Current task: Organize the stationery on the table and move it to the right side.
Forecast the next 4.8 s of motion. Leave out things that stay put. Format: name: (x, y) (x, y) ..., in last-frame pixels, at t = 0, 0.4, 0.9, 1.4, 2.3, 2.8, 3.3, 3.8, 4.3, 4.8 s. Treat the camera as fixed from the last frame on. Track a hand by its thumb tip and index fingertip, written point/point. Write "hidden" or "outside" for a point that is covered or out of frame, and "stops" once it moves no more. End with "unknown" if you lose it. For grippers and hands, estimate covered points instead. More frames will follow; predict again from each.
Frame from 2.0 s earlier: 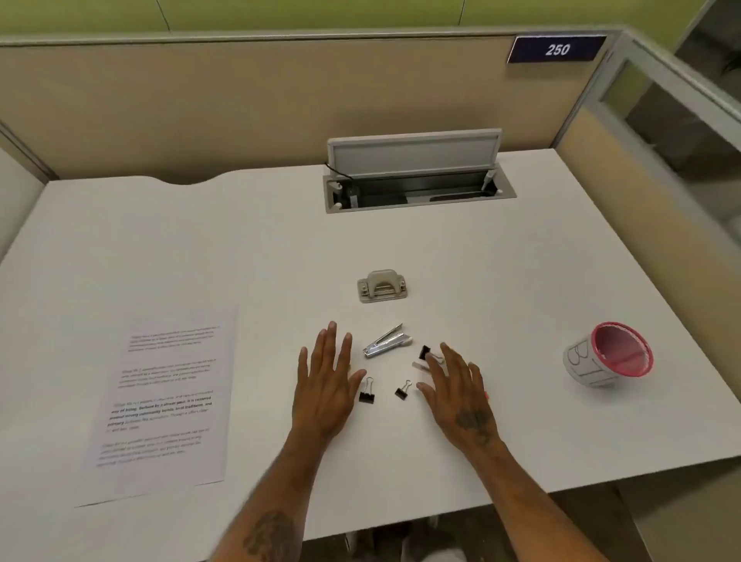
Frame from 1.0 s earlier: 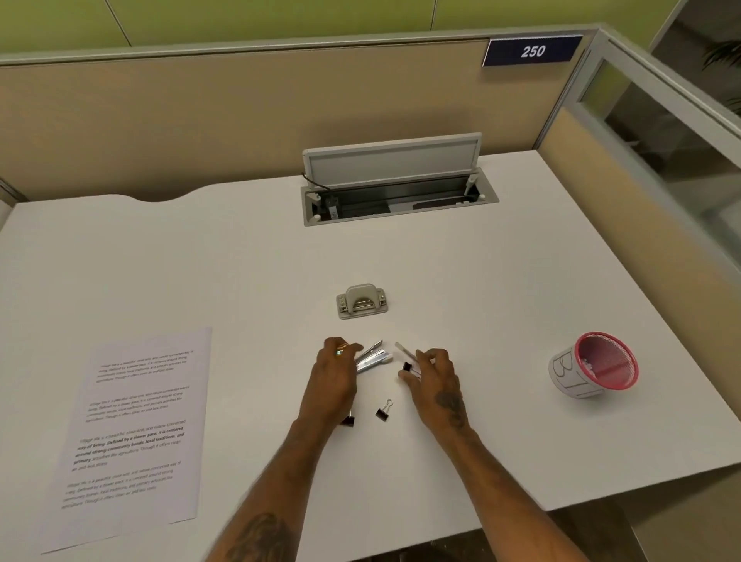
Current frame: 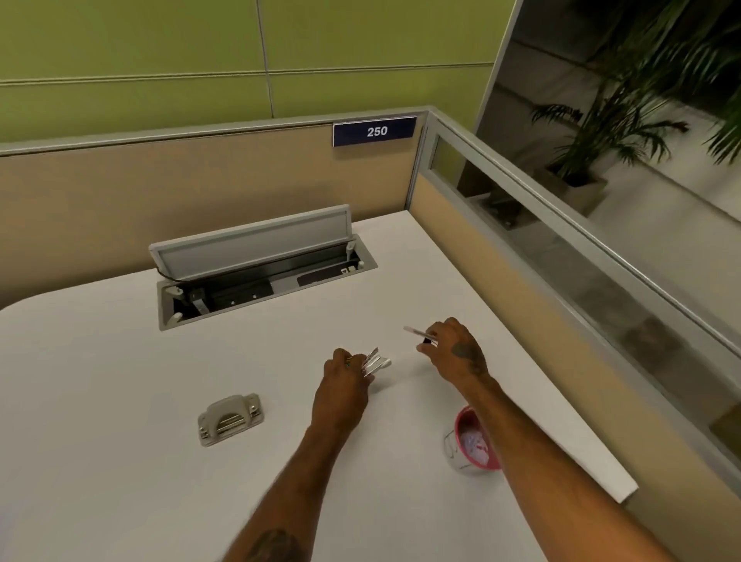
silver nail clipper: (374, 363) (407, 352) (406, 356) stops
pen with orange cap: (419, 333) (427, 345) (443, 327) (437, 333) (453, 344) stops
black binder clip: hidden hidden hidden hidden outside (246, 527) (381, 384) (422, 373) (419, 378) (415, 384)
small black binder clip: hidden hidden hidden hidden outside (286, 536) (425, 342) (421, 337) stops
left hand: (369, 374)/(365, 361) (404, 358)/(398, 354) (388, 352)/(382, 333) (366, 348)/(359, 321) outside/(217, 553) (243, 555)/(247, 541) (381, 399)/(379, 391) (418, 394)/(420, 389) (388, 371)/(363, 329) (156, 528)/(105, 469)
right hand: (420, 344)/(430, 337) (431, 353)/(438, 345) (454, 336)/(451, 330) (450, 325)/(452, 323) outside/(249, 551) (289, 536)/(289, 523) (426, 342)/(422, 336) (429, 338)/(419, 334) (376, 342)/(390, 300) (226, 471)/(251, 403)

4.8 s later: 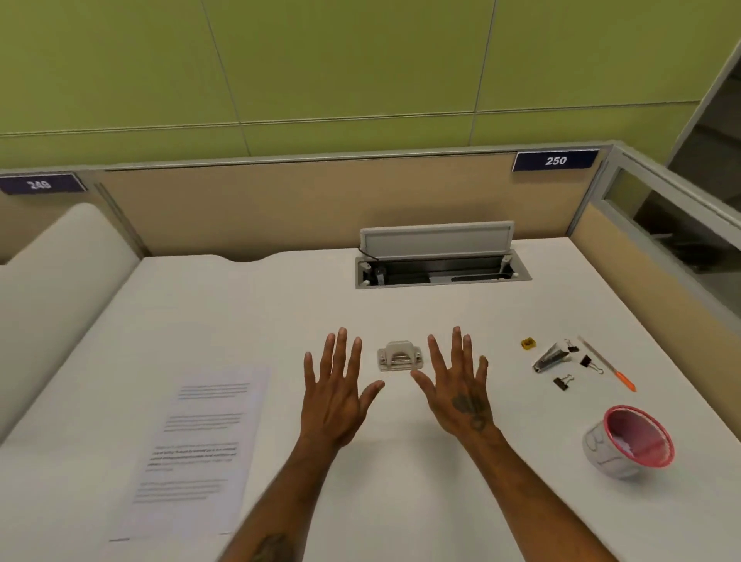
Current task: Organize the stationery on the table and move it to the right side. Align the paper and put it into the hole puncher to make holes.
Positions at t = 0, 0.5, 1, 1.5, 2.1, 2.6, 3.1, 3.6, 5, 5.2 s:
printed paper sheets: (195, 447) (195, 447) (195, 447) (231, 448) (231, 447) (222, 447) (223, 450) (272, 435) (389, 486) (391, 470)
left hand: (379, 381)/(354, 340) (240, 464)/(202, 428) (155, 458)/(128, 434) (161, 453)/(126, 469) (158, 452)/(141, 454) (138, 450)/(140, 442) (142, 444)/(144, 435) (138, 452)/(182, 461) (332, 472)/(332, 463) (327, 447)/(325, 449)
right hand: (416, 371)/(436, 336) (306, 439)/(321, 392) (220, 447)/(247, 407) (226, 442)/(257, 440) (227, 444)/(254, 438) (227, 441)/(256, 433) (233, 440)/(238, 433) (286, 449)/(291, 439) (468, 472)/(464, 461) (466, 457)/(463, 446)

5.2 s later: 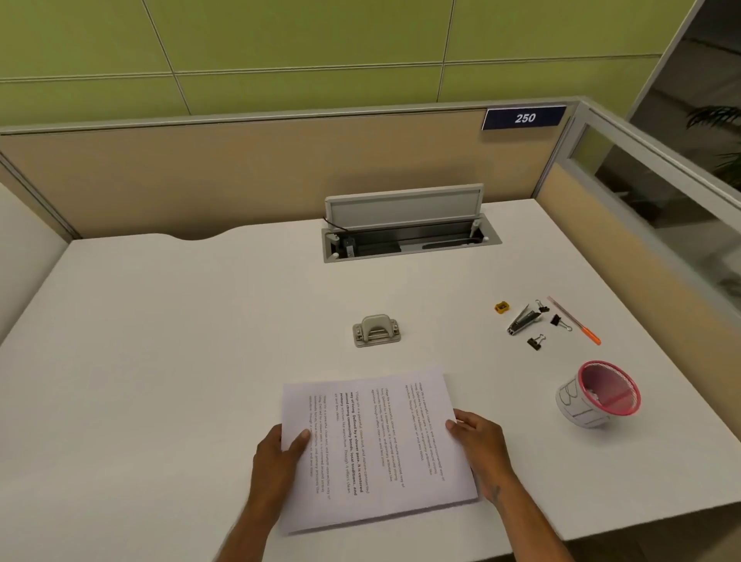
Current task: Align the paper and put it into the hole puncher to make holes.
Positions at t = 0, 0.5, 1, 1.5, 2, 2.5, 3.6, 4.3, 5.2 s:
printed paper sheets: (375, 446) (382, 407) (386, 395) (385, 390) (384, 384) stops
left hand: (307, 433)/(306, 435) (311, 395)/(296, 381) (319, 386)/(302, 375) (319, 382)/(298, 374) (319, 374)/(297, 367) (321, 368)/(294, 361) (352, 389)/(327, 366) (353, 389)/(329, 370) (354, 386)/(331, 373)
right hand: (450, 426)/(446, 415) (451, 387)/(453, 373) (453, 376)/(453, 362) (450, 373)/(452, 360) (449, 367)/(451, 356) (449, 364)/(451, 353) (398, 343)/(412, 321) (345, 340)/(369, 320) (342, 340)/(370, 312)

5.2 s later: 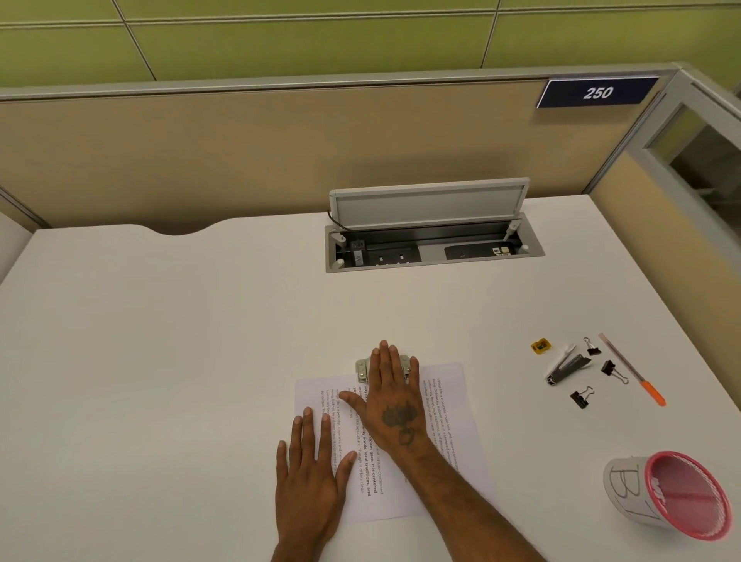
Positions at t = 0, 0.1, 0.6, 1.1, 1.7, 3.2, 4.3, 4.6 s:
printed paper sheets: (387, 438) (387, 438) (387, 438) (386, 438) (386, 438) (390, 477) (362, 555) (358, 555)
left hand: (353, 452)/(326, 423) (353, 453)/(326, 422) (352, 459)/(309, 412) (363, 486)/(292, 482) (360, 484)/(286, 473) (297, 505)/(308, 516) outside outside
right hand: (341, 391)/(377, 348) (342, 393)/(377, 352) (449, 426)/(478, 410) (446, 454)/(485, 450) (447, 456)/(478, 448) (481, 478)/(481, 499) outside/(399, 557) outside/(396, 560)

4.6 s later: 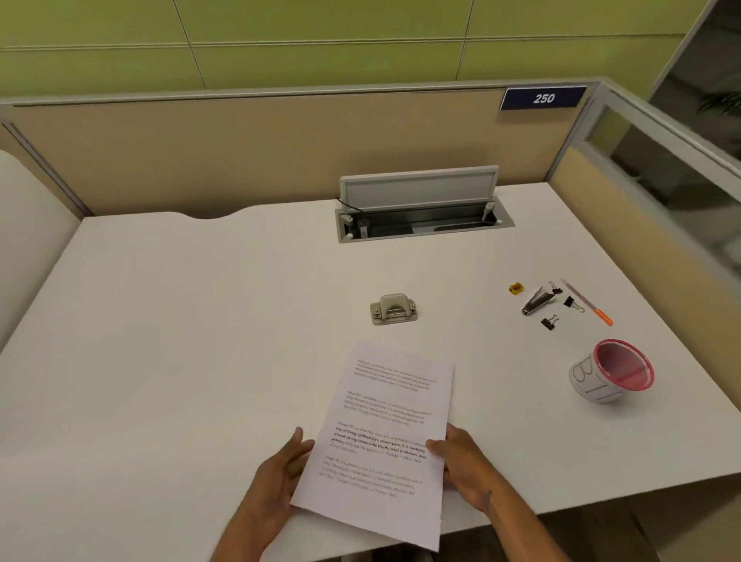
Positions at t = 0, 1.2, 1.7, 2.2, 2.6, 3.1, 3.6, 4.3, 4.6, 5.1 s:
printed paper sheets: (384, 435) (391, 378) (399, 370) (400, 375) (402, 369) (397, 372) (388, 343) (262, 405) (189, 428) (176, 426)
left hand: (308, 435)/(323, 451) (344, 386)/(335, 365) (343, 375)/(340, 355) (350, 375)/(347, 357) (348, 378)/(344, 360) (347, 398)/(350, 381) (335, 362)/(343, 361) (192, 410)/(186, 399) (119, 437)/(115, 423) (101, 439)/(95, 429)
right hand: (427, 444)/(415, 428) (445, 365)/(443, 349) (459, 355)/(451, 344) (455, 362)/(448, 346) (451, 366)/(445, 353) (443, 377)/(437, 365) (439, 344)/(434, 344) (307, 392)/(302, 394) (244, 411)/(240, 419) (229, 410)/(225, 409)

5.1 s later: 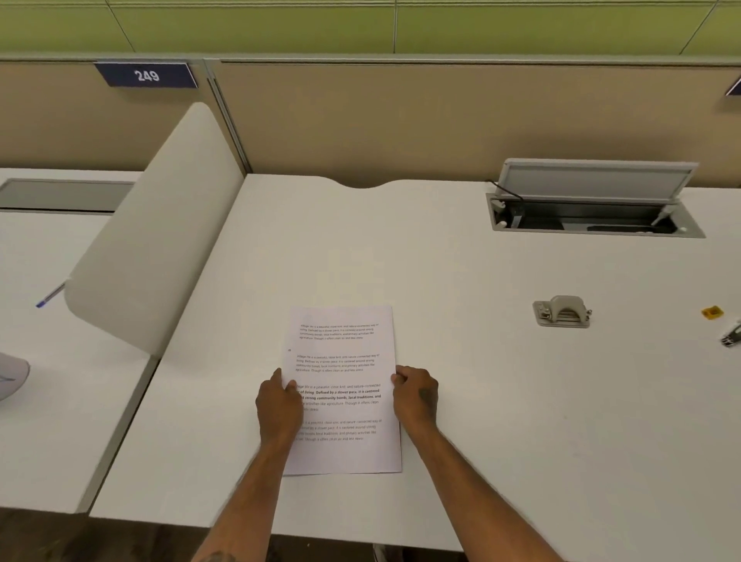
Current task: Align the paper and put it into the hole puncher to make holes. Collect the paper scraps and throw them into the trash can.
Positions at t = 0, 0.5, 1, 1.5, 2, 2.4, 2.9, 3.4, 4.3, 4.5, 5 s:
tiny paper scraps: hidden hidden (597, 411) (597, 411) (597, 411) (597, 411) (597, 411) (597, 411) (597, 411) (597, 411) (572, 394)
left hand: (289, 385)/(279, 375) (334, 375)/(311, 355) (497, 412)/(478, 375) stops
right hand: (402, 384)/(395, 382) (429, 392)/(437, 379) (505, 539)/(502, 476) (566, 462)/(578, 412) (554, 431)/(602, 415) (590, 470)/(639, 446) (534, 407)/(582, 388) (544, 421)/(563, 383) (572, 418)/(587, 393) (552, 413)/(566, 394) (546, 404)/(537, 390)

